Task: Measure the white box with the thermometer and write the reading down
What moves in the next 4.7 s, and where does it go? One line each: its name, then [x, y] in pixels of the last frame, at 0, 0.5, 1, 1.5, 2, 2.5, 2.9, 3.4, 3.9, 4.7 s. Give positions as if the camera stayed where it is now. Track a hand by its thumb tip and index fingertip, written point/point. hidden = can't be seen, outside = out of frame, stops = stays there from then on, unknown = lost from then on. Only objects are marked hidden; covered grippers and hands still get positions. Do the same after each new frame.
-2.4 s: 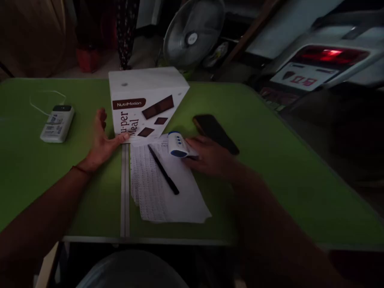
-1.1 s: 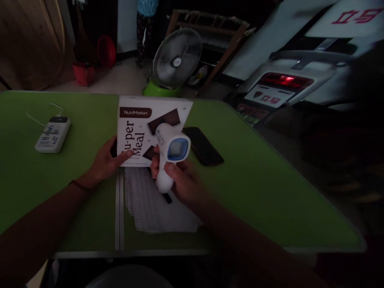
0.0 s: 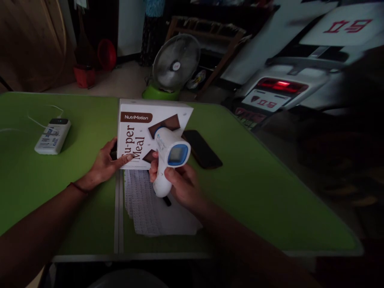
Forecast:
white NutriMotion box: [151, 134] [147, 130] [137, 120] [141, 117] stops
black pen: [166, 200] [166, 200] [166, 200] [159, 177] [188, 158] [178, 167] [171, 169] [167, 167] [168, 169] [171, 168]
left hand: [135, 156]/[130, 145] [132, 152]/[125, 141] [127, 144]/[117, 130] [126, 148]/[116, 145] [170, 216]/[157, 200] [160, 210]/[156, 188] [158, 241]/[168, 206] stops
right hand: [161, 169]/[155, 167] [167, 168]/[162, 163] [172, 169]/[174, 160] [153, 178]/[150, 171] [184, 159]/[183, 152] [163, 166]/[156, 164] [155, 170]/[155, 169] stops

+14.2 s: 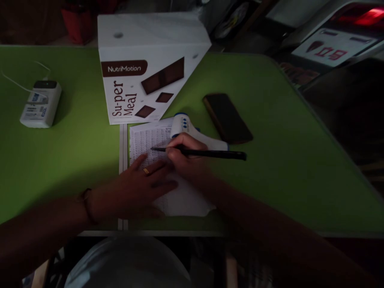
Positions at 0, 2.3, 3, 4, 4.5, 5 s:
white NutriMotion box: [149, 70] hidden [151, 98] [152, 97] [146, 91] [138, 79]
white and blue infrared thermometer: [191, 131] [177, 119] [178, 123] [178, 124] [177, 118] [179, 129]
black pen: [200, 152] [171, 191] stops
right hand: [167, 149]/[169, 153] [154, 128]/[154, 133] [151, 133]/[152, 131] [151, 134]/[152, 136] [152, 130]/[155, 131] [179, 143]/[175, 126]

